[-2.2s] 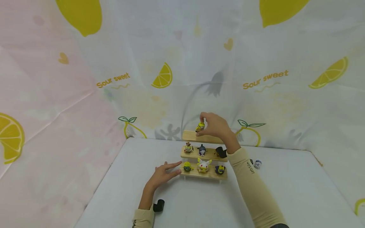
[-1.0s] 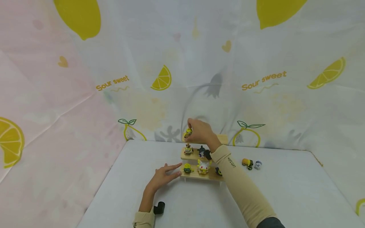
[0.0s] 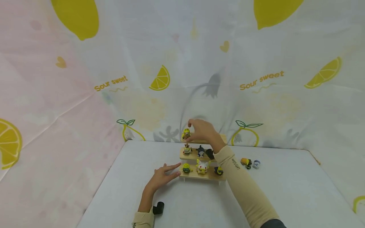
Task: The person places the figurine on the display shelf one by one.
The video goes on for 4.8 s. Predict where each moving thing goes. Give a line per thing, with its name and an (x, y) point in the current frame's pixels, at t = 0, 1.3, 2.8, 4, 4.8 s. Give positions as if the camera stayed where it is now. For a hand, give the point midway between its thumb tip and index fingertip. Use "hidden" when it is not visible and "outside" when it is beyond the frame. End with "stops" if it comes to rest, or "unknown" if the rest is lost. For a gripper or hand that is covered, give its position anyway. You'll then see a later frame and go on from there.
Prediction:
right hand: (185, 135) (226, 141) (241, 163) (244, 160) (244, 157)

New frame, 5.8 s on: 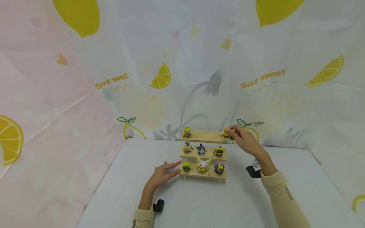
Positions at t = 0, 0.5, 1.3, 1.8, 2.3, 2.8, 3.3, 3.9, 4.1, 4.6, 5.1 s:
orange-haired minion figurine: (228, 134) (215, 130) (203, 131) (200, 133) stops
right hand: (225, 131) (213, 128) (199, 129) (198, 132) (198, 132) (198, 131) (205, 132) (225, 136) (232, 140) (242, 149) (249, 156)

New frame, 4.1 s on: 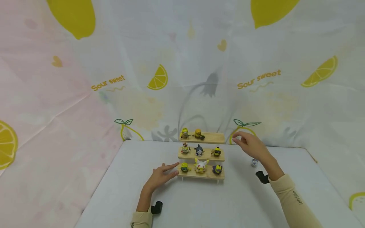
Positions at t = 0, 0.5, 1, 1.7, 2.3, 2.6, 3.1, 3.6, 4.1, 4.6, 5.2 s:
small blue and white figurine: (254, 163) (254, 163) (254, 163) hidden hidden (254, 162) (252, 155) (247, 147) (238, 137) (228, 132) (219, 133)
right hand: (229, 140) (239, 149) (246, 156) (251, 163) (252, 163) (251, 165) (248, 157) (242, 148) (234, 138) (223, 134) (215, 134)

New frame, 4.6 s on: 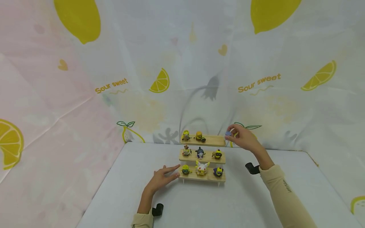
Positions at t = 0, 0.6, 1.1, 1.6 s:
small blue and white figurine: (229, 134) (220, 135) stops
right hand: (224, 136) (216, 136) stops

